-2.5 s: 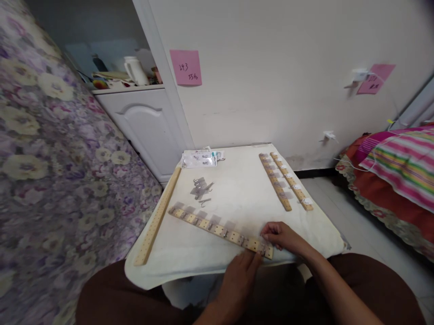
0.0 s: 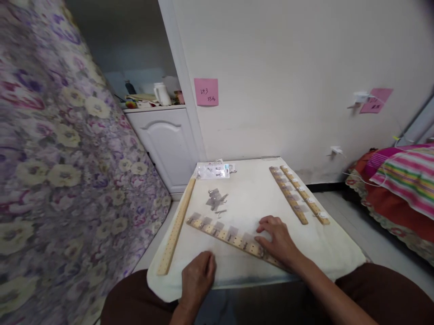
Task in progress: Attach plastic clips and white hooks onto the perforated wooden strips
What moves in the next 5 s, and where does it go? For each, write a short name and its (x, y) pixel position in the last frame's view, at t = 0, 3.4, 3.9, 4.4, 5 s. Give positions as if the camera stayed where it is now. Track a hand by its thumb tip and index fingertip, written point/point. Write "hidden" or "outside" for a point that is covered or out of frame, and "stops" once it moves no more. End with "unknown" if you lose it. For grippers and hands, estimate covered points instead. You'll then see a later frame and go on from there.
wooden strip with a full row of hooks: (235, 240) (270, 189) (274, 196) stops
pale perforated wooden strip: (178, 223) (178, 223) (178, 223) (178, 216) (210, 234)
right hand: (259, 238)/(258, 234) (269, 192)/(275, 190) (241, 231)/(244, 239) (240, 244)/(242, 251) (258, 228)/(256, 222)

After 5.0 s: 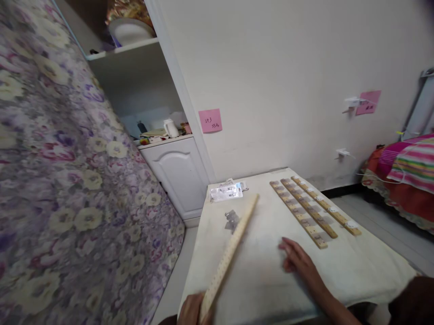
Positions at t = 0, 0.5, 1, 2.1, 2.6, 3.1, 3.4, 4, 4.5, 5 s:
pale perforated wooden strip: (238, 260) (280, 277) (278, 270) (268, 276) stops
clear adhesive hook: (242, 234) (242, 234) (242, 234) (242, 234) (242, 234) (242, 234) (243, 234) (236, 247) (211, 281) (208, 291)
right hand: (289, 247)/(284, 241) (335, 263)/(335, 256) (339, 262)/(339, 255) (278, 249)/(275, 249) (255, 233)/(254, 228) (250, 237)/(247, 231) (249, 233)/(246, 234) (241, 245)/(237, 242) (212, 275)/(211, 278) (217, 280)/(211, 284)

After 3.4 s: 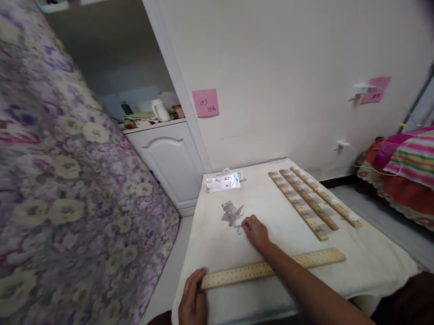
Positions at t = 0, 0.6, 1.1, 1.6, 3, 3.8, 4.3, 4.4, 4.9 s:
pale perforated wooden strip: (268, 269) (268, 269) (268, 269) (268, 269) (268, 269) (268, 269) (268, 269) (268, 269) (253, 280)
clear adhesive hook: (239, 227) (232, 242) (206, 278) (204, 287) (205, 287) (206, 285) (206, 284) (206, 284) (195, 255)
left hand: (200, 294)/(204, 274) (200, 298)/(206, 277) (197, 296)/(198, 279) (199, 298)/(201, 284) (205, 299)/(210, 293) (206, 298)/(211, 292) (206, 296)/(211, 292) (206, 296)/(211, 292) (201, 300)/(203, 288)
right hand: (246, 226)/(243, 226) (238, 239)/(234, 236) (207, 271)/(206, 274) (213, 275)/(206, 279) (215, 279)/(208, 276) (215, 284)/(208, 274) (215, 284)/(207, 271) (215, 283)/(209, 269) (256, 288)/(248, 271)

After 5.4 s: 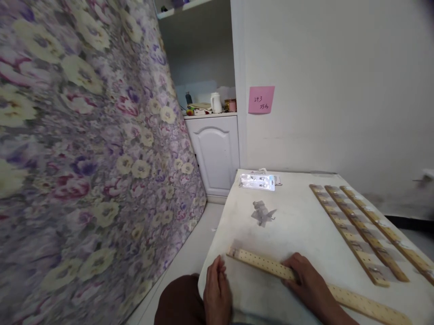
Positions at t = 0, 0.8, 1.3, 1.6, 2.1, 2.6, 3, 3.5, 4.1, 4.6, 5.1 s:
pale perforated wooden strip: (288, 274) (270, 258) stops
clear adhesive hook: (269, 217) (269, 217) (260, 212) (259, 217) (250, 239) (246, 249) (248, 249) (248, 249) (242, 243) stops
left hand: (222, 273)/(220, 259) (234, 262)/(238, 257) unknown
right hand: (289, 281)/(283, 273) (269, 229)/(267, 230) (260, 214)/(261, 217) (262, 219)/(263, 220) (255, 241)/(250, 243) (253, 243)/(248, 247) (253, 246)/(246, 242) (252, 245)/(253, 244) (244, 235)/(240, 238) stops

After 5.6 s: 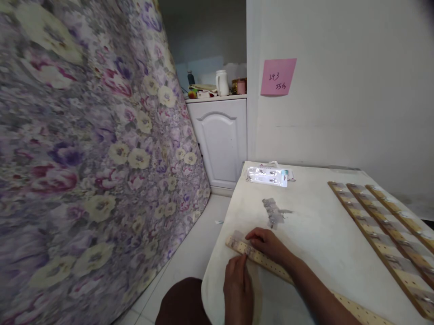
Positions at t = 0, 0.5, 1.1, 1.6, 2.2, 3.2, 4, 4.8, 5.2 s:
pale perforated wooden strip: (289, 277) (289, 277) (289, 277) (289, 277) (289, 277) (297, 279) (303, 283) (324, 296) (324, 296)
clear adhesive hook: (273, 223) (273, 223) (273, 223) (273, 223) (273, 223) (273, 223) (273, 223) (278, 223) (288, 238)
left hand: (245, 270)/(248, 255) (245, 269)/(249, 256) (246, 268)/(247, 254) (246, 268)/(248, 254) (246, 269)/(249, 256) (244, 267)/(245, 257) (248, 270)/(252, 269) stops
right hand: (253, 242)/(247, 240) (252, 244)/(247, 240) (253, 248)/(248, 241) (253, 248)/(248, 241) (253, 249)/(248, 240) (285, 276)/(283, 261) (291, 277)/(290, 268) (283, 233)/(280, 232) (296, 246)/(295, 245)

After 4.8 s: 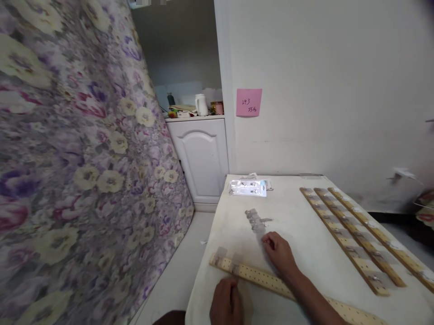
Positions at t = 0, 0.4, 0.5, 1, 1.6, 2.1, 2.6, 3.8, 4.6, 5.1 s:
clear adhesive hook: (261, 235) (271, 248) (271, 249) (266, 254) (259, 293) (265, 292) (257, 275) stops
left hand: (235, 287)/(239, 286) (237, 288)/(240, 286) (238, 288)/(241, 286) (248, 291)/(251, 289) (259, 287)/(261, 300) (263, 292)/(263, 312) (253, 298)/(257, 287) (250, 307)/(255, 282) stops
right hand: (266, 243)/(263, 244) (278, 256)/(278, 254) (279, 254)/(280, 256) (275, 256)/(274, 257) (263, 296)/(268, 295) (264, 280)/(263, 275) (260, 263)/(262, 263) (259, 265)/(262, 266) (259, 265)/(261, 266) (258, 268)/(258, 262)

